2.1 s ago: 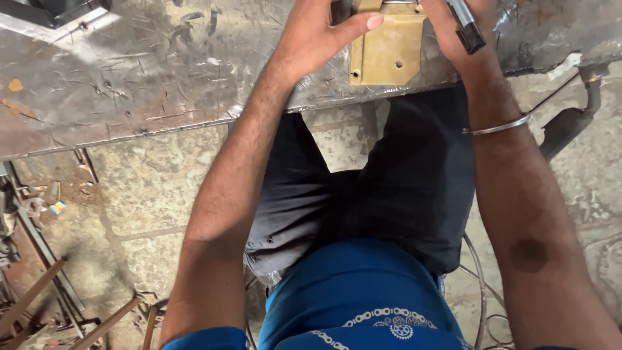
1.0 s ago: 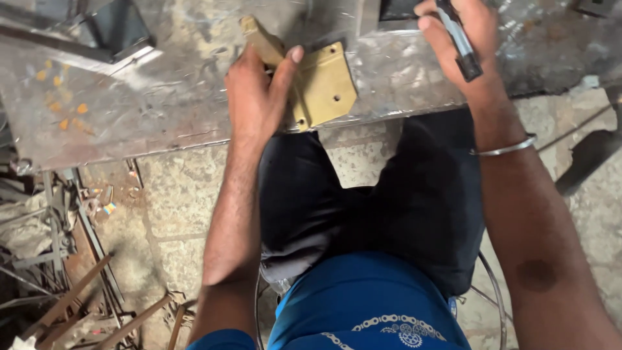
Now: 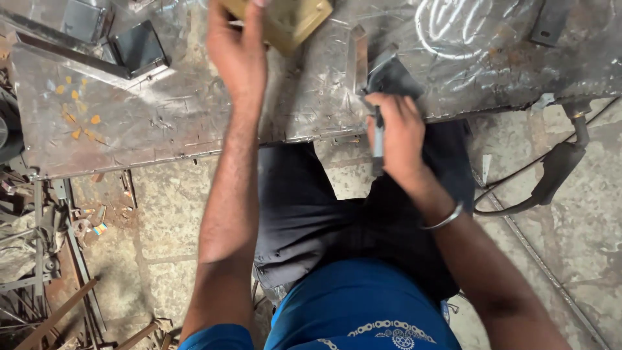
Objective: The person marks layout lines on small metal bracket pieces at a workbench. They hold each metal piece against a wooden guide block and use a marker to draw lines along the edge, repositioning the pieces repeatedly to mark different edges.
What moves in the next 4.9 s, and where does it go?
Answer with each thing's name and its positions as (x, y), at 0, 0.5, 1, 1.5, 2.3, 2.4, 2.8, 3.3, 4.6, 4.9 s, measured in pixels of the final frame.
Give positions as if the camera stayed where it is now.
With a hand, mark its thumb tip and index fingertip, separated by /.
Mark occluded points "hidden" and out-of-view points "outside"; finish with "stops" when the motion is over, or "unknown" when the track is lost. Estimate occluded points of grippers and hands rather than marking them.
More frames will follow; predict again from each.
black and grey marker: (378, 139) (352, 144) (343, 137) (411, 74) (413, 77) (413, 78) (419, 80) (386, 79) (394, 81) (395, 78)
yellow guide block with holes: (287, 17) (359, 22) (357, 29) (380, 40) (371, 35) (372, 34) (374, 23) (365, 27) (354, 31) (361, 34)
dark steel bracket with upright bar: (387, 80) (376, 83) (376, 75) (378, 88) (369, 88) (370, 88) (375, 85) (366, 88) (369, 93) (374, 93)
left hand: outside (321, 42)/(324, 16) (342, 49)/(333, 20) (373, 41)/(375, 28) (353, 71)/(336, 48) (352, 72)/(336, 49) (354, 71)/(338, 48) (356, 71)/(337, 49) (359, 72)/(336, 54) (364, 70)/(338, 53)
right hand: (371, 117)/(372, 98) (351, 118)/(352, 96) (345, 111)/(350, 87) (390, 65)/(399, 33) (390, 71)/(405, 41) (388, 69)/(407, 42) (393, 64)/(410, 43) (367, 73)/(374, 42) (365, 68)/(376, 39) (371, 67)/(380, 41)

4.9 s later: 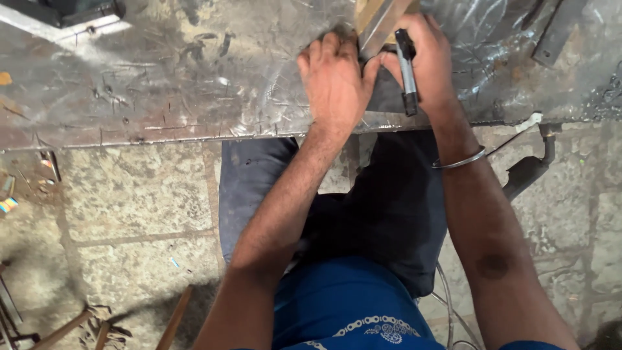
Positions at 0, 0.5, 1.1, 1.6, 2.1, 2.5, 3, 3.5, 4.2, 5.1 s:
black and grey marker: (406, 72) (423, 70) (429, 69) (431, 70) (432, 68) (433, 66) (437, 67) (436, 67) (430, 73) (431, 73)
yellow guide block with holes: (381, 17) (390, 22) (391, 26) (392, 29) (394, 28) (393, 28) (391, 29) (391, 31) (388, 33) (398, 23)
left hand: (380, 58)/(352, 34) (382, 58)/(351, 36) (382, 61)/(354, 38) (381, 63)/(352, 41) (377, 64)/(353, 36) (377, 63)/(354, 32) (384, 62)/(353, 35) (381, 58)/(354, 35) (377, 63)/(351, 29) (373, 71)/(355, 40)
right hand: (382, 56)/(398, 29) (394, 61)/(410, 31) (397, 63)/(411, 34) (399, 63)/(411, 34) (401, 61)/(411, 32) (401, 60)/(409, 30) (399, 59)/(414, 34) (399, 60)/(414, 35) (396, 63)/(410, 37) (404, 65)/(419, 34)

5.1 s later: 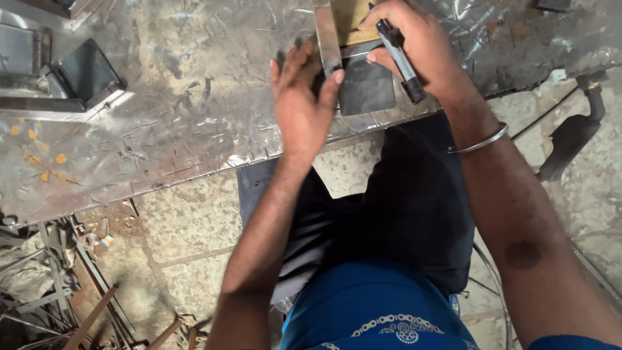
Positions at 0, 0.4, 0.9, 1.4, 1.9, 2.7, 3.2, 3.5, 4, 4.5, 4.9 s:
black and grey marker: (399, 60) (399, 62) (451, 36) (455, 28) (447, 30) (447, 29) (446, 30) (445, 30) (444, 30) (455, 23) (466, 33)
yellow guide block with holes: (352, 20) (350, 25) (357, 31) (363, 38) (364, 39) (365, 40) (365, 40) (365, 41) (364, 41) (363, 38) (357, 28)
left hand: (341, 73)/(317, 48) (344, 71)/(324, 11) (342, 74)/(318, 12) (341, 76)/(320, 23) (340, 78)/(320, 21) (342, 77)/(322, 25) (342, 77)/(321, 27) (342, 77)/(321, 26) (342, 76)/(320, 27) (341, 75)/(320, 24) (341, 67)/(313, 13)
right hand: (372, 58)/(373, 27) (367, 58)/(370, 28) (405, 30)/(400, 20) (403, 47)/(401, 39) (397, 48)/(398, 44) (397, 50)/(396, 48) (397, 52)/(396, 48) (397, 50)/(397, 49) (397, 54)/(396, 49) (416, 37)/(415, 33) (415, 12)/(408, 25)

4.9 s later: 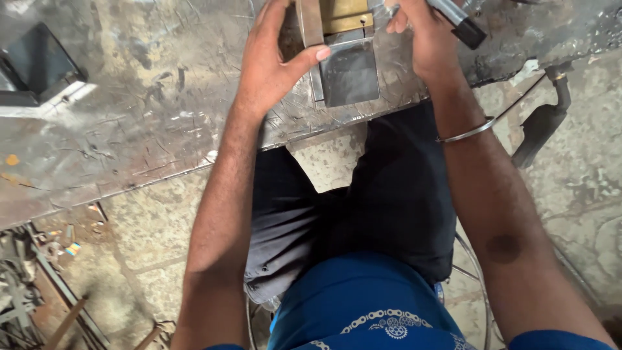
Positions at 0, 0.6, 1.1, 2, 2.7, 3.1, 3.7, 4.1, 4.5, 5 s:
black and grey marker: (454, 17) (444, 3) (439, 13) (411, 20) (404, 31) (372, 59) (311, 139) (309, 159) (307, 152) (363, 58)
yellow guide block with holes: (342, 14) (333, 0) (333, 0) (333, 0) (333, 0) (318, 14) (345, 54) (332, 65) (333, 64) (339, 66)
dark steel bracket with upright bar: (346, 70) (343, 83) (266, 114) (30, 55) (0, 38) stops
left hand: (327, 53)/outside (316, 41)/(286, 43) (238, 99)/(211, 79) outside unknown
right hand: outside/(396, 9) outside outside (376, 10)/outside (369, 8)/outside (339, 48)/(346, 4) (314, 105)/(315, 89) (305, 122)/(304, 108) (302, 114)/(302, 101) (341, 45)/(347, 2)

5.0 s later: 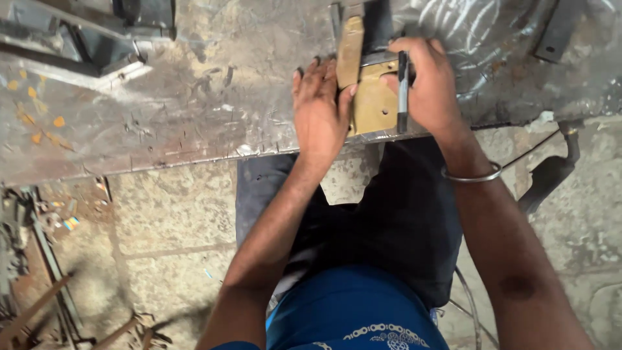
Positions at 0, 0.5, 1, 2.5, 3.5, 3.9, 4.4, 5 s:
black and grey marker: (402, 91) (406, 92) (408, 95) (405, 94) (412, 96) (427, 88) (392, 99) (389, 95)
yellow guide block with holes: (371, 97) (376, 97) (379, 97) (375, 100) (377, 100) (384, 96) (377, 103) (373, 99)
dark steel bracket with upright bar: (370, 29) (352, 22) (354, 25) (374, 35) (357, 31) (364, 21) (359, 31) (355, 26)
left hand: (352, 87)/(333, 60) (351, 84)/(329, 64) (362, 84)/(328, 60) (367, 93)/(331, 66) (371, 109)/(332, 72) (368, 111)/(331, 73) (357, 93)/(338, 72) (355, 89)/(339, 70)
right hand: (385, 79)/(398, 46) (382, 75)/(396, 51) (384, 77)/(397, 53) (382, 80)/(392, 54) (386, 83)/(395, 60) (397, 77)/(418, 52) (371, 86)/(377, 53) (369, 81)/(372, 43)

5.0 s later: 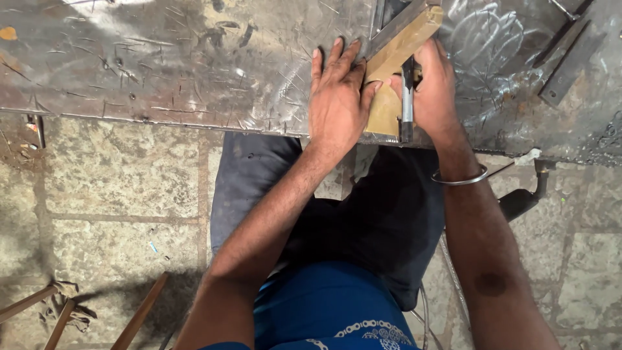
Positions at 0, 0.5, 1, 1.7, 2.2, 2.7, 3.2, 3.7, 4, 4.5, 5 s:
black and grey marker: (407, 99) (403, 98) (401, 98) (409, 98) (430, 104) (425, 105) (427, 108) (500, 86) (493, 70) (484, 68) (482, 68)
dark steel bracket with upright bar: (393, 18) (389, 14) (386, 17) (398, 22) (413, 38) (412, 38) (389, 31) (392, 30) (412, 48) stops
left hand: (377, 84)/(361, 60) (388, 81)/(360, 52) (386, 79)/(357, 50) (387, 78)/(360, 57) (388, 80)/(362, 58) (377, 83)/(358, 38) (376, 93)/(377, 37) (377, 96)/(378, 39) stops
right hand: (389, 79)/(406, 41) (387, 77)/(403, 42) (385, 78)/(400, 45) (392, 81)/(413, 51) (415, 84)/(436, 61) (412, 84)/(431, 60) (410, 87)/(430, 66) (461, 67)/(458, 56) (447, 71)/(452, 62) (433, 75)/(438, 73) (429, 75)/(435, 75)

